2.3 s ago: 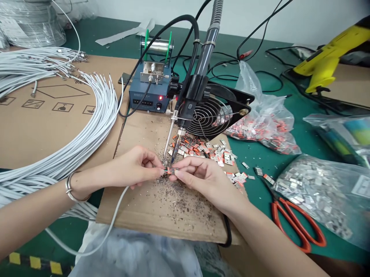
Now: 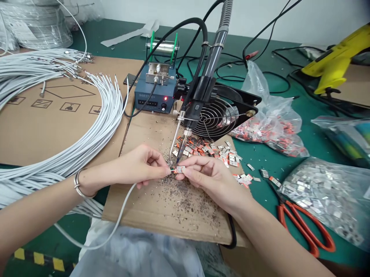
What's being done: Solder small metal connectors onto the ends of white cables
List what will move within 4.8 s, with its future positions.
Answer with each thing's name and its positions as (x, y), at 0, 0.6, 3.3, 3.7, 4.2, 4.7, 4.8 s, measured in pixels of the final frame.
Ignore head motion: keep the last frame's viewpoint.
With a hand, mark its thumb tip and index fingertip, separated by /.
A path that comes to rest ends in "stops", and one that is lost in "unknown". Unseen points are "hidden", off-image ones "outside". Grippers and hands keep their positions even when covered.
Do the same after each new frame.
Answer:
right hand: (181, 169)/(179, 167) (178, 169)/(177, 168) outside outside outside outside outside

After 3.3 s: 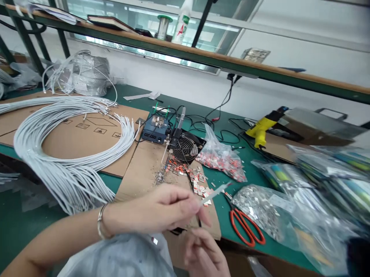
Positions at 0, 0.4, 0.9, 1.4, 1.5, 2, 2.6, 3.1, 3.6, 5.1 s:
white cable: (211, 196) (80, 223) (76, 224) (79, 220) (79, 221) (86, 212) (76, 225) (90, 218) (103, 204) (123, 197)
small metal and orange connector: hidden hidden hidden hidden hidden hidden hidden hidden (206, 193) (168, 172)
left hand: (199, 200)/(207, 226) (161, 244)/(162, 254) (165, 241)/(159, 252) (158, 237)/(157, 258) (157, 238)/(155, 260) (163, 239)/(159, 258) (159, 237)/(152, 251) (158, 227)/(152, 238) (149, 210)/(147, 215) (162, 173)/(164, 176)
right hand: (196, 239)/(191, 227) (175, 231)/(174, 235) (167, 234)/(170, 244) (164, 240)/(164, 236) (162, 242)/(161, 246) (166, 235)/(165, 240) (161, 231)/(163, 236) (179, 220)/(177, 214) (207, 193)/(208, 196) (167, 171)/(168, 172)

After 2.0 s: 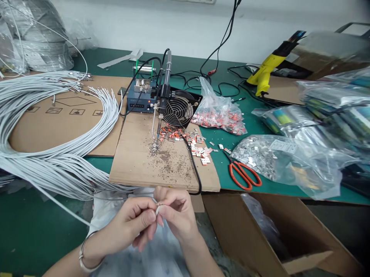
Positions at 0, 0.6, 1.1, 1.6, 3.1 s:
white cable: (64, 208) (58, 222) (72, 211) (85, 193) (114, 178)
small metal and orange connector: hidden hidden hidden (203, 154) (160, 142)
left hand: (159, 210)/(159, 225) (157, 207)/(152, 220) (153, 199)/(150, 209) (142, 185)/(142, 189) (154, 145)/(157, 148)
right hand: (161, 206)/(162, 210) (158, 201)/(160, 206) (176, 187)/(173, 183) (204, 153)/(206, 157) (158, 141)/(160, 143)

